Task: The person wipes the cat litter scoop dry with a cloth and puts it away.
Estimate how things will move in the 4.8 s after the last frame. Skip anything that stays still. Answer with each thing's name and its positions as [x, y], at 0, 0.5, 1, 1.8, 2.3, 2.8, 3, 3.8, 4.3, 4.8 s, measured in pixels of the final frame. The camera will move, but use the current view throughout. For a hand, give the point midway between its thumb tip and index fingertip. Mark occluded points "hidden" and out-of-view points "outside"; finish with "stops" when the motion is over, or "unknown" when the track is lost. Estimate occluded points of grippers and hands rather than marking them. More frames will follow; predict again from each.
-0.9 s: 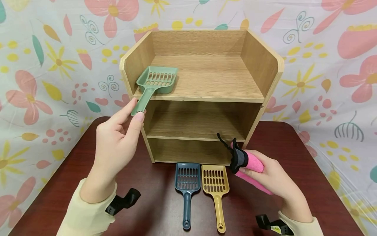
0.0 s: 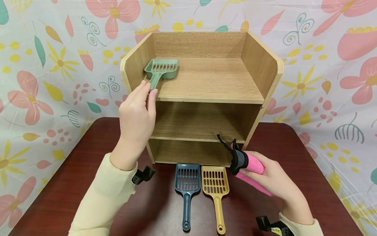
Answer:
left hand: [159, 86] [161, 80] [162, 83] [161, 111] [165, 129] [170, 141] [171, 145] [177, 168] [179, 185] [188, 194]

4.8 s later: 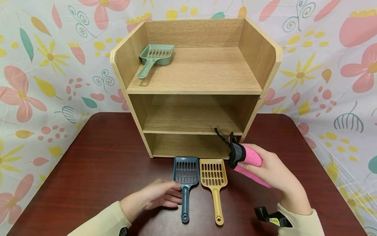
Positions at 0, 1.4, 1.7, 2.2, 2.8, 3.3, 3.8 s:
blue litter scoop: [186, 180] [176, 180] [175, 178] [175, 173] [187, 168] [201, 170] [206, 174]
pink cloth with black trim: [245, 159] [245, 159] [245, 159] [245, 159] [242, 160] [233, 160] [227, 166]
left hand: [187, 188] [177, 192] [171, 184] [169, 177] [179, 172] [192, 172] [198, 175]
right hand: [245, 156] [246, 156] [245, 156] [246, 156] [242, 157] [235, 156] [228, 164]

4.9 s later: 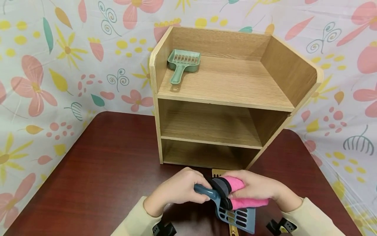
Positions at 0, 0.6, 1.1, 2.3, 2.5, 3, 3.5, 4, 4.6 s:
blue litter scoop: [226, 205] [224, 192] [225, 204] [223, 201] [221, 197] [221, 183] [219, 174] [221, 181] [219, 173]
pink cloth with black trim: [235, 193] [244, 183] [234, 193] [233, 189] [236, 186] [244, 177] [243, 188] [245, 182] [243, 183]
left hand: [215, 195] [215, 188] [216, 196] [215, 194] [214, 190] [214, 181] [212, 175] [215, 181] [212, 174]
right hand: [230, 189] [243, 181] [230, 189] [231, 186] [235, 182] [244, 174] [245, 178] [247, 174] [245, 174]

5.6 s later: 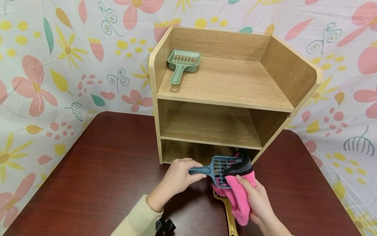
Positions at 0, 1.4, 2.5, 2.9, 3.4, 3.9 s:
blue litter scoop: [218, 172] [226, 171] [226, 169] [226, 169] [225, 172] [225, 184]
pink cloth with black trim: [240, 184] [240, 181] [239, 180] [234, 183] [246, 182] [250, 191]
left hand: [211, 172] [219, 180] [219, 178] [220, 179] [217, 179] [216, 186]
right hand: [243, 175] [245, 171] [243, 168] [238, 171] [249, 171] [256, 175]

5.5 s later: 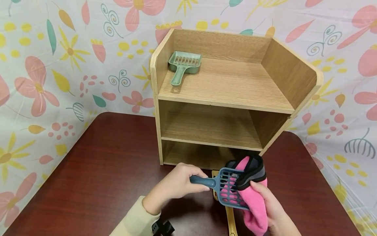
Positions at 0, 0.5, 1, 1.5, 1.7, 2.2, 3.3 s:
blue litter scoop: [224, 186] [228, 187] [220, 183] [218, 181] [212, 181] [216, 183] [219, 183]
pink cloth with black trim: [252, 189] [253, 195] [248, 189] [243, 184] [232, 177] [235, 177] [239, 174]
right hand: [253, 182] [252, 171] unknown

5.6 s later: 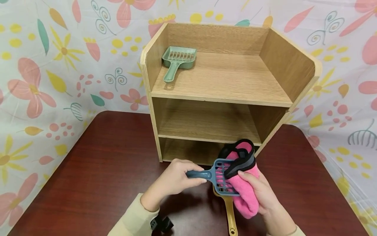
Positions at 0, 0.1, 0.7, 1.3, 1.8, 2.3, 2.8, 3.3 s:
blue litter scoop: [219, 176] [219, 175] [221, 176] [203, 164] [210, 149] [215, 113] [209, 87] [215, 84]
pink cloth with black trim: [243, 176] [241, 175] [245, 172] [255, 168] [255, 170] [254, 170] stops
left hand: [211, 178] [211, 177] [207, 176] [184, 169] [184, 156] [187, 123] [192, 95] [211, 107]
right hand: [244, 167] [243, 165] [247, 162] [261, 159] stops

